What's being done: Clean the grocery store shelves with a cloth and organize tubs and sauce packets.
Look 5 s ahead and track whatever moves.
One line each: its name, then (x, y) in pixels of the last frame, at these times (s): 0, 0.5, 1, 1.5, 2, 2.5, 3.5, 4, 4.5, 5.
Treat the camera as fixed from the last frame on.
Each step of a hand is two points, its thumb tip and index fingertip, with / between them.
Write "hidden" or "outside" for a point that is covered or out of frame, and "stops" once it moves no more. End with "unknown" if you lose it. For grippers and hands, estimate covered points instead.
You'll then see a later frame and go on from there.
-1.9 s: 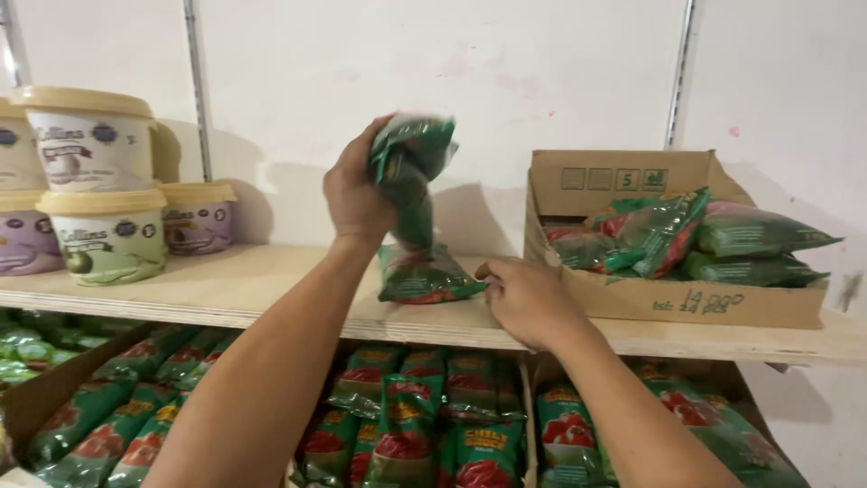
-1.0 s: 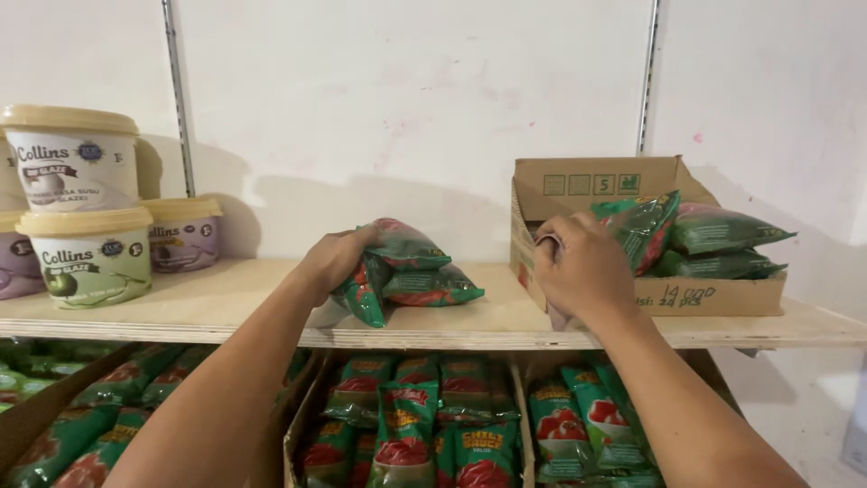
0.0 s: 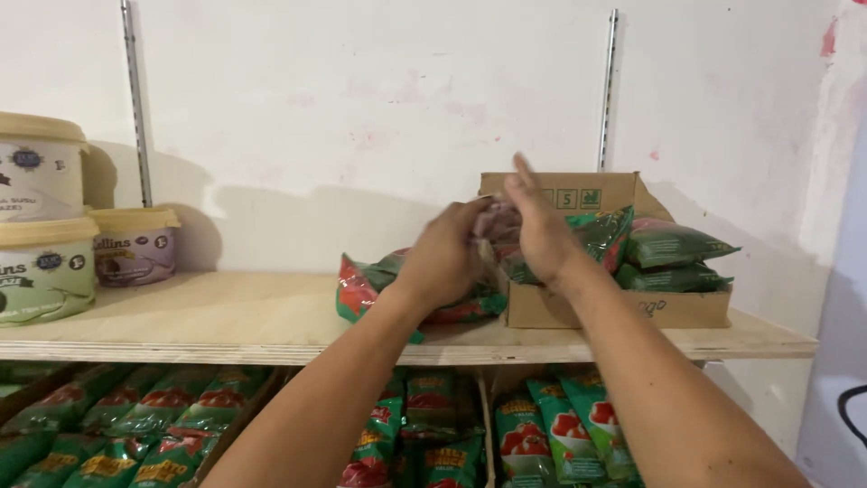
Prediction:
pale purple cloth: (496, 221) (476, 258) (468, 264) (392, 184) (310, 206) hidden hidden hidden hidden hidden
bunch of green sauce packets: (603, 237) (599, 242) (582, 237) (472, 176) (430, 222) (401, 239) (347, 264) (255, 295) stops
bunch of green sauce packets: hidden hidden hidden hidden (626, 263) (626, 263) (593, 243) (582, 243) (578, 256) (521, 211)
left hand: (478, 242)/(487, 198) (468, 261)/(464, 240) (464, 266)/(458, 245) (388, 199)/(405, 204) (362, 191)/(354, 207) (423, 234)/(394, 235) (331, 228)/(311, 234) (357, 213)/(325, 219) (443, 257)/(416, 259) (389, 206)/(381, 213)
right hand: (510, 180)/(508, 186) (551, 264)/(610, 218) (571, 225)/(587, 202) (464, 173)/(475, 154) (383, 271)/(378, 262) (389, 294)/(365, 273) (533, 256)/(555, 256) (530, 246)/(557, 233) (540, 248)/(560, 247) (529, 146)/(535, 176)

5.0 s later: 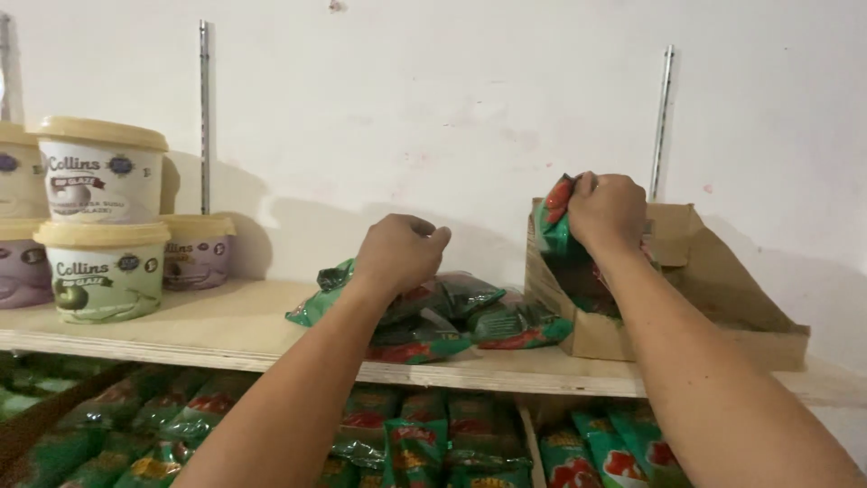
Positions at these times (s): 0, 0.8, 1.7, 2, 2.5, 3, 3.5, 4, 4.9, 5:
pale purple cloth: hidden hidden hidden hidden hidden hidden (456, 222) (437, 209) (400, 184) (438, 181)
bunch of green sauce packets: (576, 244) (475, 280) (501, 306) (455, 273) (459, 302) (468, 302) stops
green chili sauce packet: hidden hidden hidden hidden (606, 307) (638, 293) (595, 219) (419, 254) (472, 261) (472, 261)
green sauce packet: hidden hidden hidden hidden hidden hidden hidden (369, 242) (414, 278) (414, 278)
left hand: (445, 233)/(432, 238) (459, 251)/(435, 229) (529, 323)/(529, 276) (462, 246)/(463, 235) (485, 273)/(465, 260) (489, 273)/(466, 264) (477, 216)/(464, 215) (399, 201)/(387, 214) (388, 157)/(381, 167) (430, 158)/(422, 166)
right hand: (584, 179)/(587, 209) (381, 293)/(374, 254) (573, 222)/(579, 233) (582, 325)/(600, 318) (600, 321)/(623, 303) (651, 280)/(668, 290) (621, 190)/(629, 215) (417, 221)/(436, 236) (574, 310)/(582, 310) (581, 281)/(597, 281)

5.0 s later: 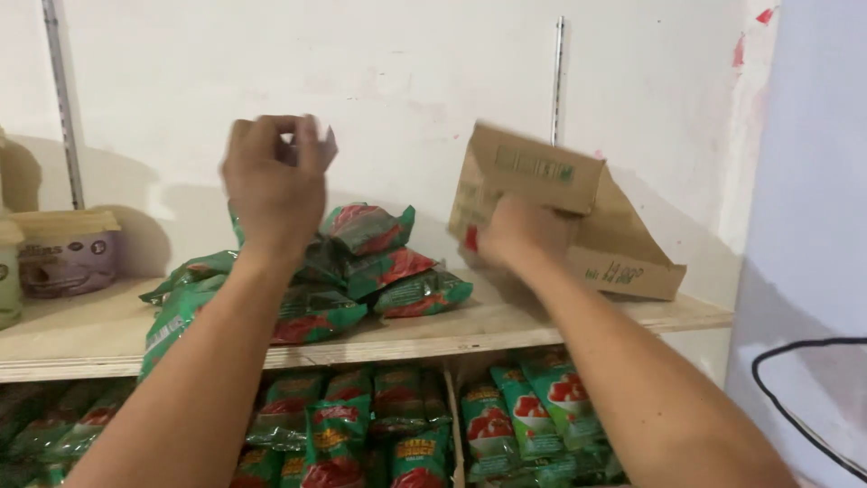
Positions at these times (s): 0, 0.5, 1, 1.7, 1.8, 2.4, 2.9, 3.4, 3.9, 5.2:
pale purple cloth: (322, 146) (525, 183) (529, 245) (515, 236) (513, 235) (503, 229) (470, 282) (609, 270) (530, 251) (562, 229)
open cardboard display box: (558, 224) (650, 107) (697, 109) (551, 88) (524, 95) (435, 97) (530, 105) (384, 97) (415, 76) (406, 76)
left hand: (308, 121)/(302, 131) (507, 173)/(515, 159) (544, 205)/(533, 211) (612, 169)/(484, 159) (569, 166)/(459, 151) (458, 148)/(377, 160) (481, 205)/(407, 161) (438, 177)/(366, 179) (448, 187)/(371, 189) (436, 198)/(366, 192)
right hand: (487, 239)/(503, 237) (719, 128)/(667, 137) (770, 140)/(714, 154) (517, 238)/(531, 169) (508, 244)/(528, 169) (502, 228)/(511, 209) (486, 304)/(470, 295) (620, 288)/(620, 289) (545, 260)/(518, 248) (623, 266)/(626, 270)

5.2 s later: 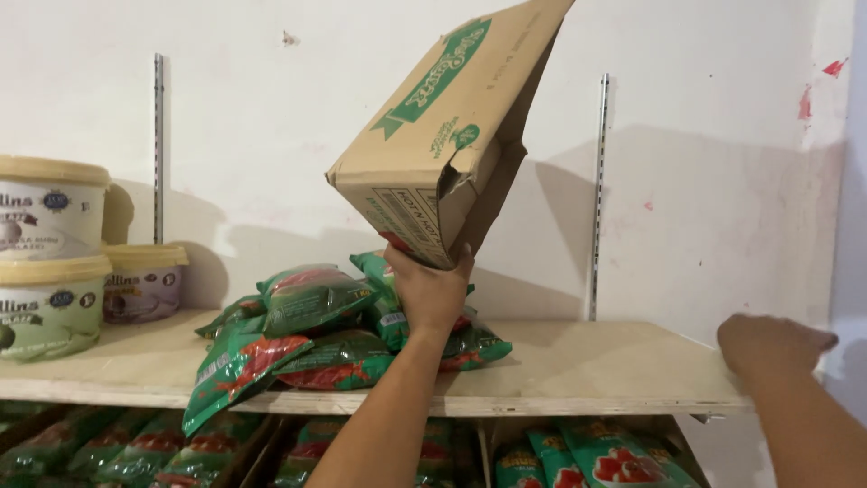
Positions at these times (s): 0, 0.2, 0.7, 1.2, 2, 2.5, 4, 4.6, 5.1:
pale purple cloth: (603, 284) (607, 282) (572, 317) (552, 300) (591, 279) (670, 332) (635, 253) (536, 222) (599, 228)
open cardboard display box: (444, 136) (445, 138) (441, 137) (466, 147) (480, 141) (476, 143) (616, 206) (633, 197) (614, 215)
left hand: (468, 247)/(403, 238) (466, 249)/(400, 240) (462, 242)/(396, 230) (476, 248)/(410, 231) (476, 250)/(414, 227) (480, 249)/(414, 233) (503, 249)/(477, 263) (511, 251)/(485, 254) (515, 237)/(532, 256)
right hand: (673, 329)/(677, 333) (604, 294)/(604, 288) (532, 333)/(521, 319) (550, 318)/(532, 302) (588, 282)/(579, 271) (704, 349)/(672, 344) (654, 226)/(656, 220) (545, 233)/(543, 221) (618, 272)/(595, 258)

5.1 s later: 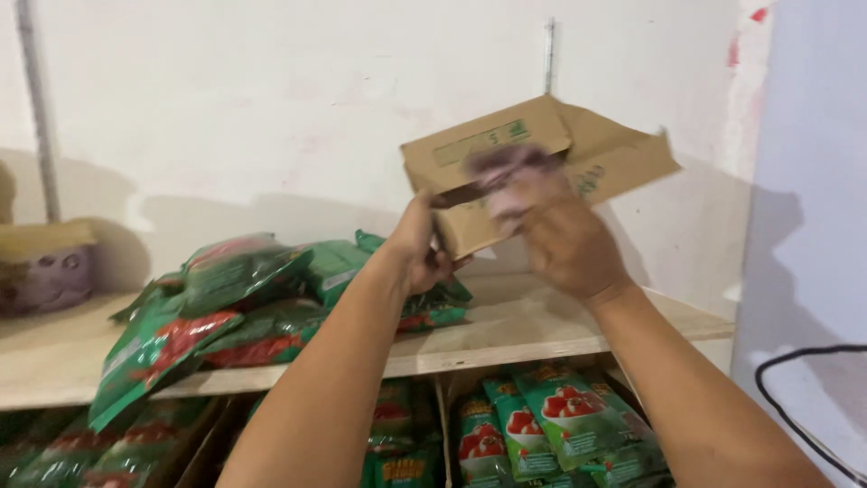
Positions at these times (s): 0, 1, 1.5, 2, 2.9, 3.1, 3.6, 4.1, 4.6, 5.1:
pale purple cloth: (515, 183) (609, 233) (553, 289) (518, 295) (511, 292) (510, 291) (511, 290) (510, 290) (514, 266) (519, 275)
open cardboard display box: (535, 169) (574, 225) (537, 250) (518, 253) (522, 247) (525, 249) (520, 247) (526, 245) (534, 243) (534, 243)
green chili sauce packet: (371, 244) (371, 244) (371, 244) hidden hidden hidden hidden hidden (369, 258) (353, 231)
left hand: (440, 196)/(461, 215) (471, 294)/(449, 274) (416, 254)/(415, 251) (387, 244)/(381, 239) (403, 251)/(398, 249) (405, 254)/(398, 247) (404, 252)/(397, 246) (407, 252)/(402, 249) (406, 242)/(402, 233) (337, 201)/(326, 199)
right hand: (534, 226)/(512, 213) (591, 263)/(609, 223) (541, 318)/(551, 273) (515, 311)/(525, 287) (506, 308)/(519, 287) (509, 309)/(520, 288) (507, 310)/(516, 287) (510, 312)/(513, 284) (517, 281)/(525, 244) (513, 287)/(523, 271)

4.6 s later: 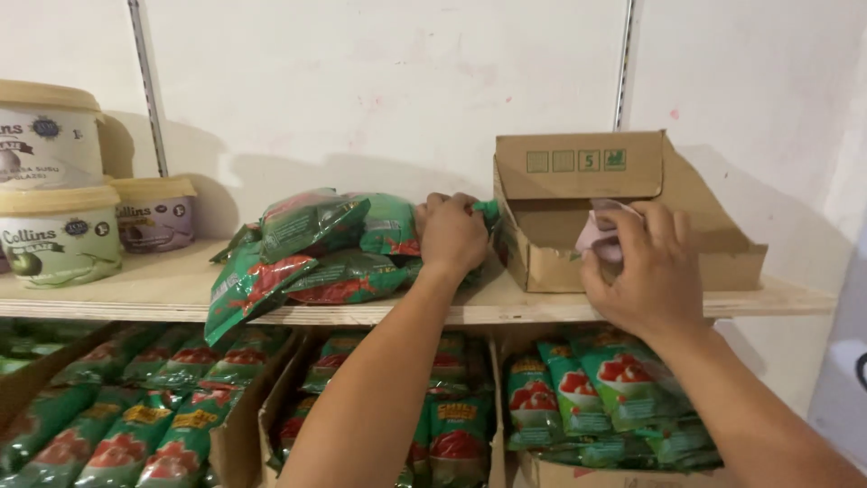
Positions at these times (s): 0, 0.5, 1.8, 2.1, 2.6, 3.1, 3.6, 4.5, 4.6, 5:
pale purple cloth: (603, 233) (600, 244) (307, 82) (352, 73) (370, 130) (337, 200) stops
green chili sauce packet: (474, 217) (453, 192) (421, 168) (441, 148) (503, 123) (462, 135) (474, 105) (566, 121) (590, 129) (604, 110)
left hand: (477, 213)/(473, 204) (414, 171)/(403, 169) (322, 72)/(350, 68) (381, 84)/(395, 60) (374, 143)/(392, 142) (409, 85)/(440, 112) (444, 145)/(441, 128) (506, 42)/(522, 79) (538, 52)/(539, 92) (521, 52)/(535, 86)
right hand: (594, 252)/(606, 215) (588, 259)/(599, 243) (414, 219)/(460, 127) (447, 194)/(460, 158) (519, 137)/(522, 134) (495, 147)/(514, 101) (491, 60)/(509, 53) (552, 75)/outside (582, 57)/(618, 3) (586, 114)/(595, 103)

